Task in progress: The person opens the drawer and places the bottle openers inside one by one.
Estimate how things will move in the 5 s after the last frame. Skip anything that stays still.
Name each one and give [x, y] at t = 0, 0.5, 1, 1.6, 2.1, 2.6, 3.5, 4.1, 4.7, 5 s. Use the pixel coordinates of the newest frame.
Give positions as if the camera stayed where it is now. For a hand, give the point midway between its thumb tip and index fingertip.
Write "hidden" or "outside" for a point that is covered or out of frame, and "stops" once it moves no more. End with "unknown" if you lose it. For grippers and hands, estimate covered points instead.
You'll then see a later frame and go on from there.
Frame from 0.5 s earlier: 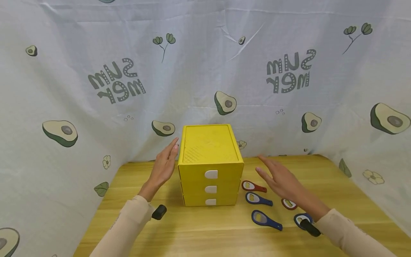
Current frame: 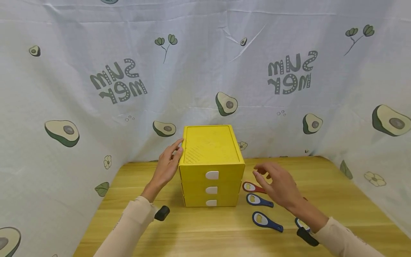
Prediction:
yellow plastic drawer with white handle: [213, 173] [213, 173] [213, 173] [213, 173] [212, 173] [212, 177] [213, 188] [214, 195] [214, 198] [215, 199]
right hand: [263, 173] [253, 178] [238, 179] [227, 177] [225, 178] [226, 185] [227, 206] [227, 220] [229, 226] [234, 225]

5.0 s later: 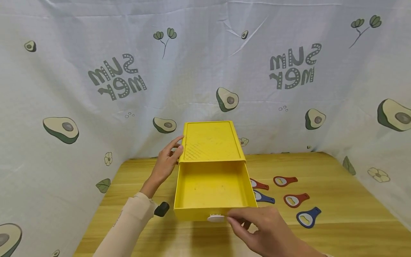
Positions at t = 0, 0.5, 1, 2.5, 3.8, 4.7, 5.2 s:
blue bottle opener: [262, 219] [262, 219] [262, 219] [268, 217] [274, 192] [263, 170] [247, 169]
right hand: [235, 223] [264, 213] [280, 204] [283, 223] [293, 201] [283, 179] [269, 177]

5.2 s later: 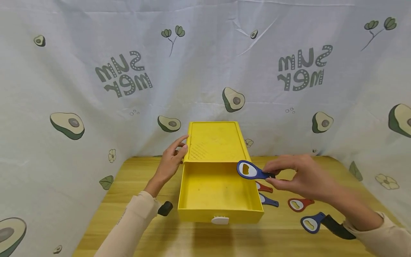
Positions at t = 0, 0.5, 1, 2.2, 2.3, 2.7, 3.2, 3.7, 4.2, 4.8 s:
blue bottle opener: [254, 171] [242, 172] [228, 175] [205, 195] [204, 195] stops
right hand: [275, 180] [263, 180] [248, 182] [221, 198] [219, 198] [219, 194] [229, 186] [250, 166] [272, 161] [299, 168]

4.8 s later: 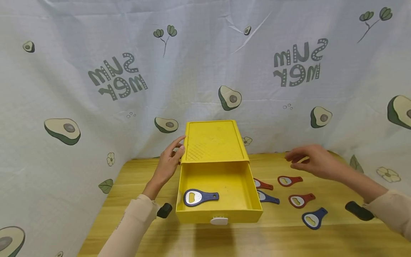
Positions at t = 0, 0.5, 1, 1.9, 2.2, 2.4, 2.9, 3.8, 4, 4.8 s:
blue bottle opener: [313, 218] [313, 218] [313, 218] [314, 218] [313, 218] [310, 218] [307, 218] [300, 201] [297, 194] [285, 175]
right hand: [297, 165] [310, 184] [319, 208] [325, 219] [324, 219] [323, 220] [319, 220] [313, 204] [311, 197] [301, 181]

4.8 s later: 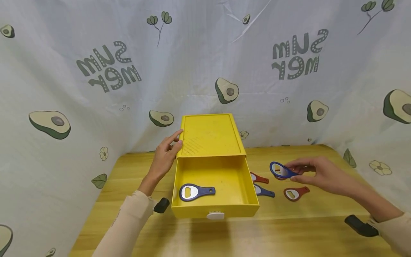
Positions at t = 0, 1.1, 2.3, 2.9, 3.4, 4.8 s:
blue bottle opener: [284, 171] [260, 162] [222, 172] [222, 176] stops
right hand: [297, 176] [273, 166] [235, 175] [234, 180] [236, 177] [240, 227]

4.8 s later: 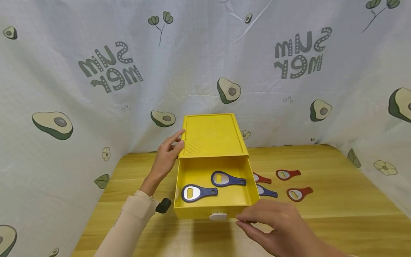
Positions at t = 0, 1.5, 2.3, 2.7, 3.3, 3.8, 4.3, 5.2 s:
yellow plastic drawer with white handle: [218, 195] [217, 191] [216, 180] [215, 172] [214, 165] stops
right hand: [243, 228] [232, 217] [229, 195] [228, 181] [226, 168] [226, 168] [228, 175] [226, 182]

